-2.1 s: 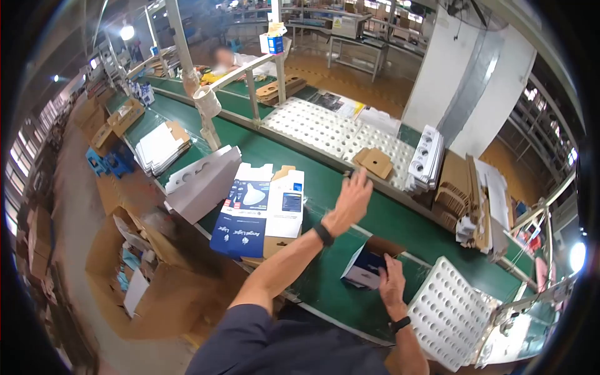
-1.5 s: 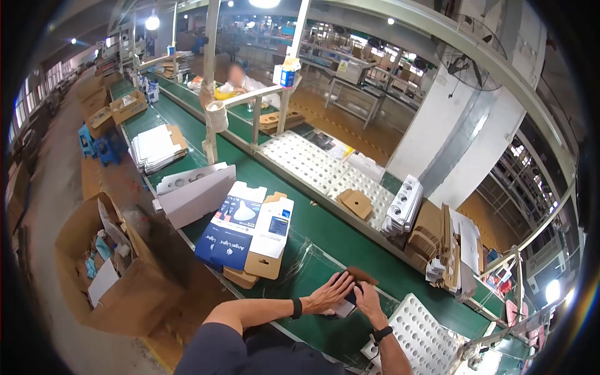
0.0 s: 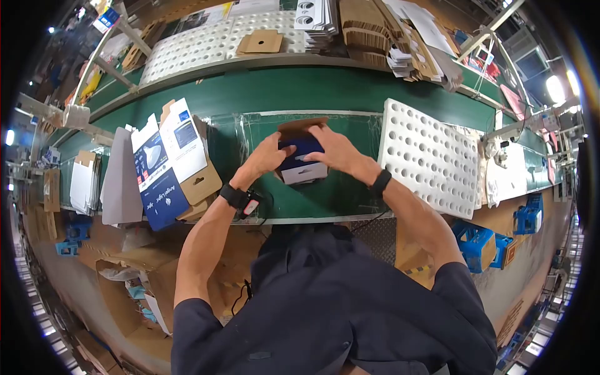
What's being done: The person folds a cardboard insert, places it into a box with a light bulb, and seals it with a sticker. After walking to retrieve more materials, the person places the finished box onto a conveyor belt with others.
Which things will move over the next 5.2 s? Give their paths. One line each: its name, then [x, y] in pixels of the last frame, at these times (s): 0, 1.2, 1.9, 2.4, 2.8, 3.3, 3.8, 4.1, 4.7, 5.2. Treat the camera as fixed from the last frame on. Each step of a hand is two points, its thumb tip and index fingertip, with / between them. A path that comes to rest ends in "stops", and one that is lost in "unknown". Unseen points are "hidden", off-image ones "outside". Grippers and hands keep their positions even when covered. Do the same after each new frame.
blue and white Angel Light bulb box: [302, 155] [307, 163] [311, 162] [309, 161] [308, 163] [310, 156] [308, 153] [307, 153] [314, 157] [238, 258]
left hand: [293, 147]/[286, 138] [305, 191]/[302, 180] [296, 191]/[314, 169] [298, 188]/[304, 171] [293, 189]/[297, 168] [306, 169]/[289, 158] [297, 164]/[298, 163] [293, 159]/[281, 152] [308, 166]/[289, 151] [242, 295]/[201, 259]
right hand: [308, 163]/[310, 132] [329, 178]/[325, 165] [343, 120]/[327, 118] [323, 175]/[307, 162] [325, 183]/[311, 170] [320, 160]/[325, 137] [320, 159]/[322, 155] [318, 150]/[327, 132] [327, 156]/[319, 150] [267, 276]/[249, 226]

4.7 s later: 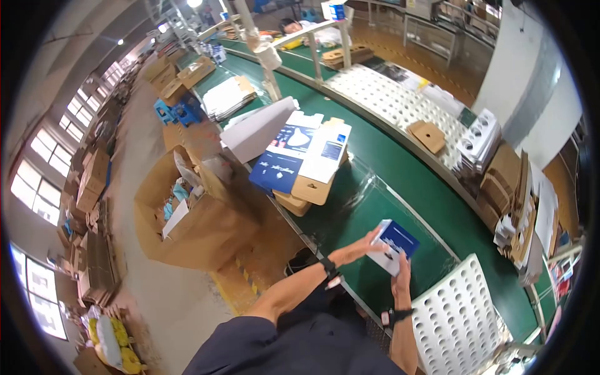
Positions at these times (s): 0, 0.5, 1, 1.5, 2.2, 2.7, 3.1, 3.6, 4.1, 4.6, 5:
blue and white Angel Light bulb box: [393, 247] [273, 249] [130, 250] [112, 247] [99, 223] [110, 168] [124, 137] [165, 97] [196, 67] [223, 52] [223, 50]
left hand: [385, 247]/[382, 227] [267, 269]/[267, 226] [132, 259]/[141, 253] [106, 259]/[114, 256] [98, 236]/[103, 233] [104, 216]/[107, 218] [118, 169]/[120, 170] [141, 123]/[144, 123] [161, 95]/[164, 97] [182, 53]/[184, 54] [205, 52]/[208, 50]
right hand: [401, 254]/[400, 246] [296, 276]/[316, 242] [150, 252]/[164, 241] [117, 242]/[122, 242] [107, 219]/[110, 221] [115, 169]/[117, 170] [130, 139]/[135, 138] [171, 98]/[177, 99] [203, 64]/[209, 66] [227, 54]/[233, 57] [229, 39]/[234, 38]

